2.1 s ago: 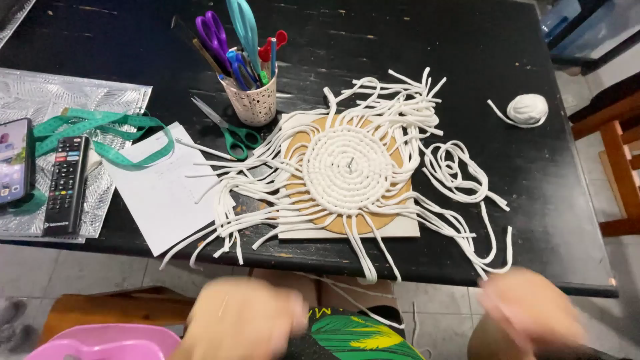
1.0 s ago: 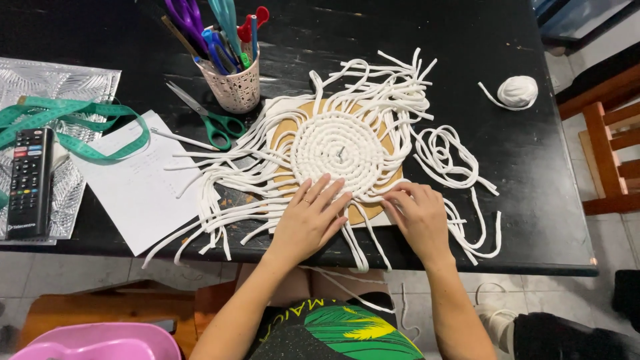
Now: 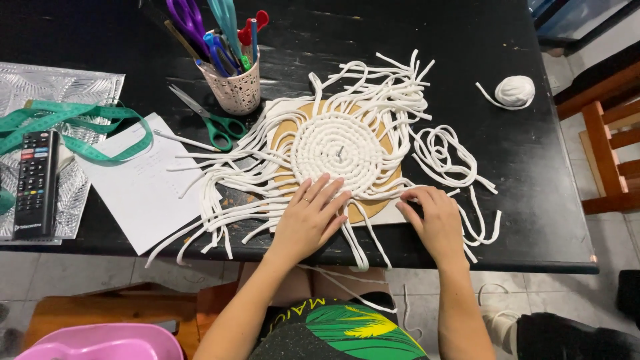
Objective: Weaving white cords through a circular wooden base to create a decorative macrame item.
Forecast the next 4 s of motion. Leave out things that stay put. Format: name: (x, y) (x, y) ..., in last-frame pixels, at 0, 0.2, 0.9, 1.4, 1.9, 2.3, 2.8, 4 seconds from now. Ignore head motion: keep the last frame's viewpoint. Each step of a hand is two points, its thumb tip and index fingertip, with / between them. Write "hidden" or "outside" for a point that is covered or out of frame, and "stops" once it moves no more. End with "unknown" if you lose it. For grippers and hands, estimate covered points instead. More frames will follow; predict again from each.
left hand: (348, 218)/(349, 195) (347, 218)/(348, 194) (361, 199)/(370, 179) (360, 200)/(374, 171) (332, 214)/(344, 192) (338, 255)/(352, 243) (365, 240)/(373, 216) (364, 210)/(364, 204)
right hand: (397, 203)/(403, 198) (399, 201)/(405, 196) (367, 213)/(379, 188) (420, 236)/(421, 235) (407, 240)/(411, 233) (388, 225)/(387, 220) (378, 231)/(381, 228) (367, 221)/(368, 217)

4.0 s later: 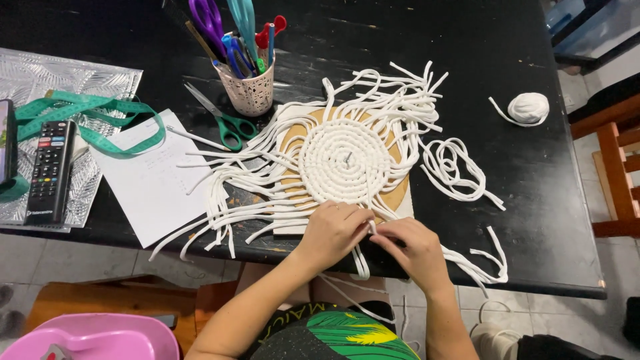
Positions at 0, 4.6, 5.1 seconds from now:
right hand: (373, 234)/(374, 230) (542, 292)/(553, 276) unknown

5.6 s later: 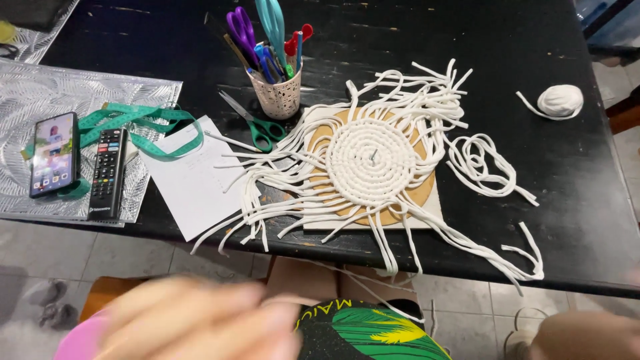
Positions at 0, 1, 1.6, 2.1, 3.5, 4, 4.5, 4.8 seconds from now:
right hand: (528, 278)/(532, 252) (406, 218)/(413, 202) (398, 210)/(404, 193) (389, 202)/(392, 196) (399, 207)/(402, 205) (397, 206)/(400, 205) (398, 204)/(397, 198) (395, 205)/(398, 197)

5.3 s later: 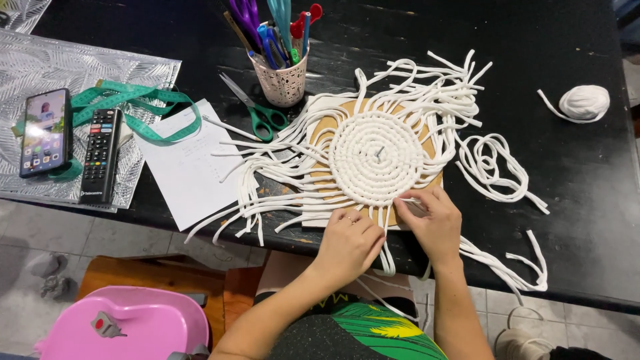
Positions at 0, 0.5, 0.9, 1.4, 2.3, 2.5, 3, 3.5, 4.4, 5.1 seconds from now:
left hand: (384, 234)/(378, 232) (384, 205)/(380, 199) (383, 205)/(383, 200) (399, 231)/(398, 208) (372, 165)/(372, 147) (404, 215)/(398, 203) (393, 218)/(390, 211) (359, 290)/(338, 299) (390, 204)/(393, 203) (390, 229)/(380, 231)
right hand: (395, 199)/(402, 197) (393, 209)/(394, 199) (414, 217)/(423, 211) (407, 224)/(414, 220) (417, 208)/(411, 208) (414, 205)/(414, 197) (404, 217)/(406, 212) (411, 214)/(408, 212) (407, 212)/(410, 196) (400, 200)/(403, 196)

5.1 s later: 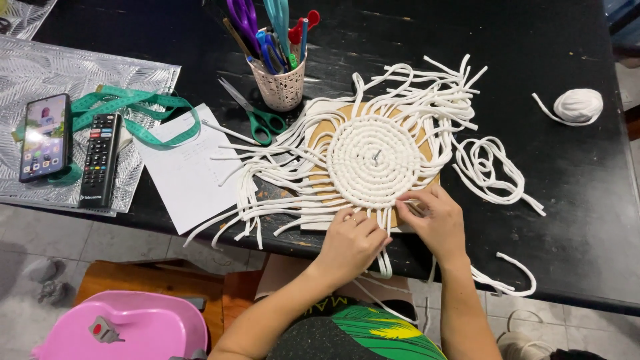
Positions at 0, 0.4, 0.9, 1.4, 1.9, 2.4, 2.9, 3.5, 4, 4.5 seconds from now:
left hand: (388, 231)/(378, 234) (375, 219)/(378, 214) (406, 209)/(405, 199) (403, 214)/(397, 208) (373, 293)/(352, 290) (394, 210)/(388, 208) (387, 207)/(389, 206) (391, 239)/(381, 244) (388, 205)/(383, 201) (388, 205)/(386, 199)
right hand: (398, 203)/(401, 199) (404, 200)/(405, 196) (408, 206)/(415, 200) (405, 209)/(407, 208) (409, 209)/(405, 210) (409, 213)/(410, 194) (404, 206)/(404, 198) (400, 197)/(405, 195) (402, 209)/(408, 207) (394, 207)/(400, 205)

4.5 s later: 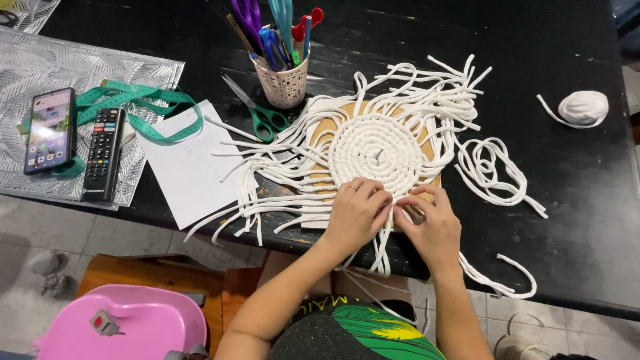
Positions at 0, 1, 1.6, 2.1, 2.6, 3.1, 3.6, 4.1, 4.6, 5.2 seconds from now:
left hand: (389, 205)/(387, 199) (390, 207)/(387, 200) (396, 205)/(392, 200) (394, 228)/(384, 228) (393, 214)/(384, 202) (339, 248)/(337, 226) (328, 243)/(335, 227) (373, 248)/(372, 221) (397, 258)/(402, 229) (358, 179)/(357, 170)
right hand: (395, 206)/(401, 205) (402, 206)/(403, 199) (402, 203)/(404, 198) (399, 200)/(406, 198) (402, 203)/(407, 194) (403, 204)/(400, 172) (382, 210)/(392, 186) (398, 232)/(409, 226) (397, 231)/(405, 229) (402, 223)/(401, 221)

